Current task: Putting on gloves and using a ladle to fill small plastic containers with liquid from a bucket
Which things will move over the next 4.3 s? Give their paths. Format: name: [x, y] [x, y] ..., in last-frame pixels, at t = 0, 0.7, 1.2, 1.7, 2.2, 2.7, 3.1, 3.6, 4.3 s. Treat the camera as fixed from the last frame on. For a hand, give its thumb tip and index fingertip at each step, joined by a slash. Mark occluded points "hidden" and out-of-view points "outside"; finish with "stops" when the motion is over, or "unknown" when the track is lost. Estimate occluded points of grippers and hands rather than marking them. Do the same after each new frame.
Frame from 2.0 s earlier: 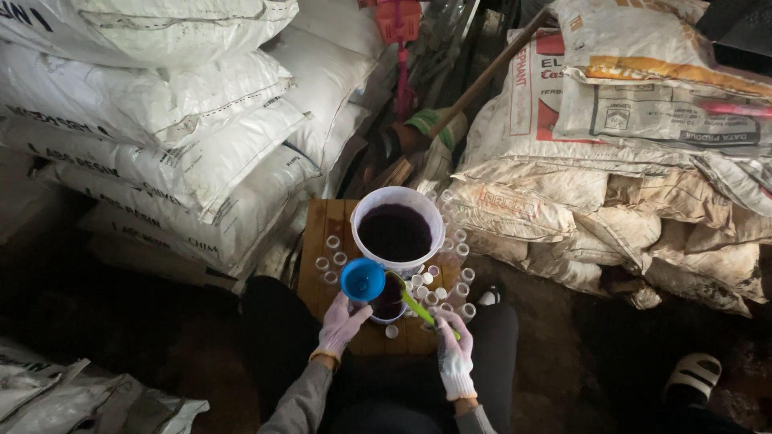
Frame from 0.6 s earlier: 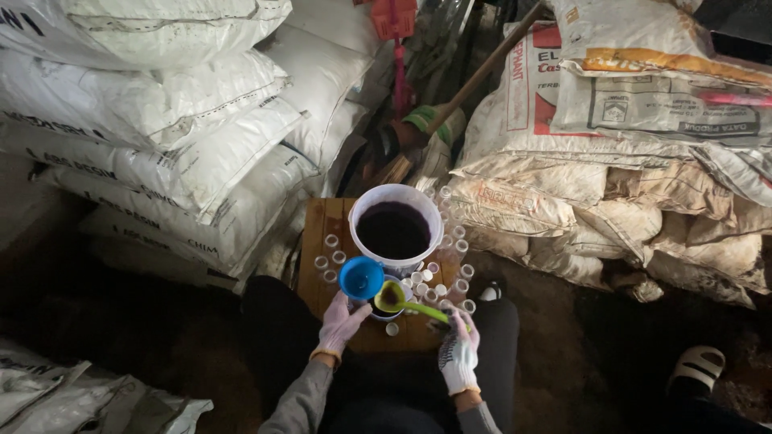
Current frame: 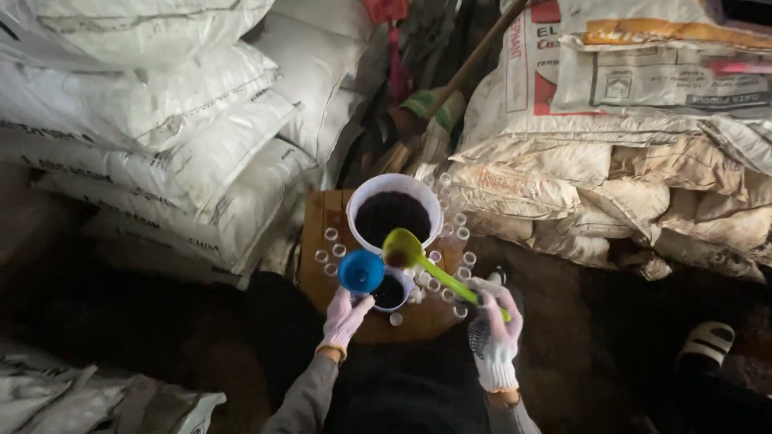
green plastic ladle: [432, 269] [413, 260] [398, 290] [404, 281] [419, 300] [402, 315] [412, 308] [414, 282] [412, 292]
blue funnel on small bottle: [361, 272] [360, 269] [361, 269] [359, 271] [362, 273] [361, 275] [360, 281] [348, 257] [357, 246]
left hand: [370, 301]/[362, 288] [368, 298]/[362, 286] [369, 298]/[361, 281] [367, 301]/[364, 284] [373, 304]/[363, 283] [370, 307]/[366, 291] [373, 307]/[362, 288] [368, 290]/[354, 282] [367, 287]/[355, 272]
right hand: [486, 298]/[475, 287] [465, 341]/[448, 321] [410, 304]/[405, 290] [386, 279]/[385, 276] [413, 286]/[407, 285] [386, 305]/[386, 302] [396, 301]/[393, 296] [415, 288]/[407, 271] [403, 279]/[405, 279]

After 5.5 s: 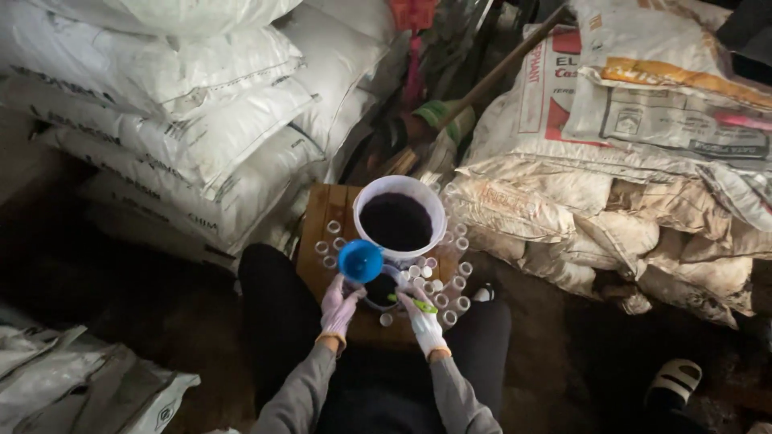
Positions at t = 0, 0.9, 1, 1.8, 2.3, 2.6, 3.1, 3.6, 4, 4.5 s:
green plastic ladle: [413, 303] [395, 305] [380, 307] [409, 302] [420, 301] [406, 307] [406, 310] [426, 306] [409, 297] [399, 299]
right hand: [397, 294]/[398, 288] [375, 301]/[382, 280] [365, 304]/[372, 278] [392, 291]/[390, 288] [419, 291]/[416, 285] [394, 309]/[393, 299] [390, 306]/[388, 300] [427, 299]/[420, 292] [405, 308]/[401, 300] [389, 318]/[386, 309]

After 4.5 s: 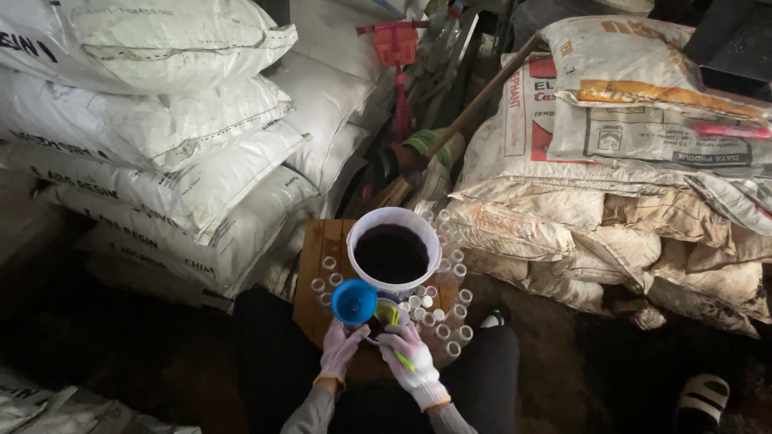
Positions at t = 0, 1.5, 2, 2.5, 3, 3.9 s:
green plastic ladle: [392, 328] [386, 322] [408, 334] [406, 329] [394, 323] [414, 312]
right hand: [383, 348]/[380, 340] [386, 342]/[381, 332] [392, 323]/[393, 317] [406, 310]/[413, 313] [400, 331]/[395, 321] [435, 322]/[429, 316]

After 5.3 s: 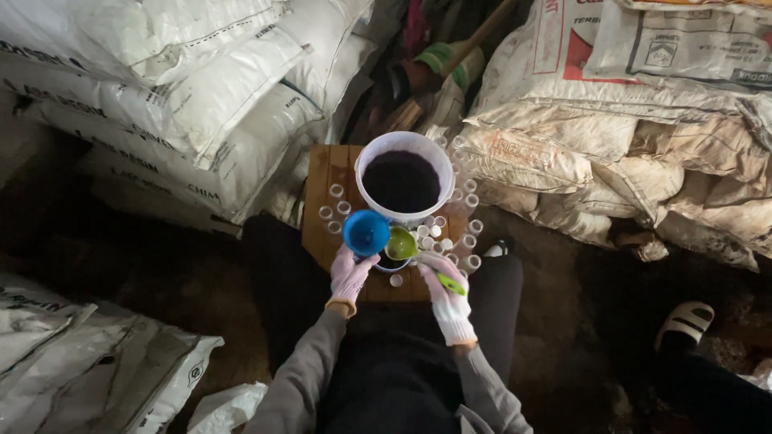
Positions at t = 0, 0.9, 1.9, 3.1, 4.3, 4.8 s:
right hand: [417, 266]/[416, 258] [422, 258]/[428, 249] [404, 275]/[401, 265] [448, 260]/[454, 255] [403, 277]/[400, 266] [429, 260]/[427, 256]

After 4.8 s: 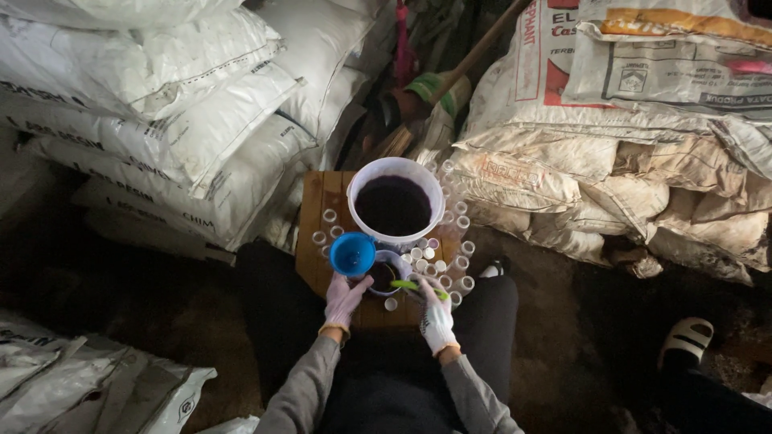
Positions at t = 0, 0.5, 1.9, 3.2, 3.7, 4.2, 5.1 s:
green plastic ladle: [413, 286] [409, 277] [408, 265] [413, 257] [403, 258] [378, 275] [392, 279]
blue funnel on small bottle: [352, 254] [350, 251] [348, 244] [378, 244] [367, 248] [356, 261] [355, 258]
right hand: [418, 279]/[416, 275] [443, 277]/[447, 280] [437, 263]/[433, 262] [435, 292]/[430, 278] [417, 301]/[410, 286] [394, 310]/[388, 298] [383, 288]/[383, 279]

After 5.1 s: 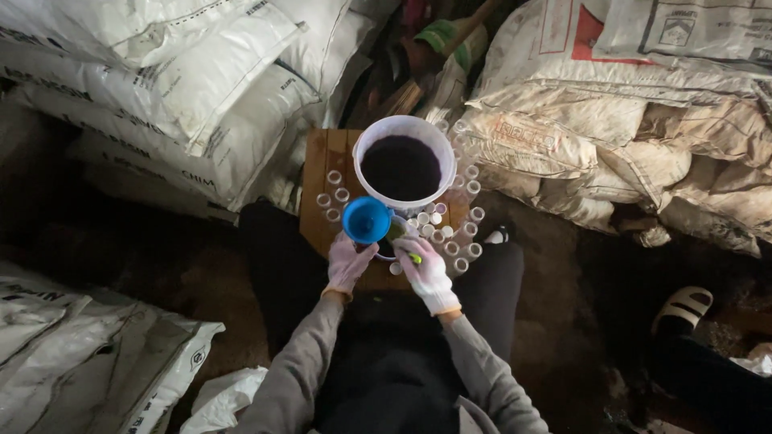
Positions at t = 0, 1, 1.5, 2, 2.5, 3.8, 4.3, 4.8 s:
green plastic ladle: [404, 244] [410, 244] [406, 249] [419, 252] [405, 250] [417, 256] [418, 252] [425, 257]
right hand: [395, 253]/[395, 244] [415, 253]/[410, 248] [404, 259]/[401, 249] [415, 251]/[413, 244] [394, 264]/[396, 258] [416, 240]/[414, 239] [417, 241]/[414, 239] [423, 255]/[421, 247]

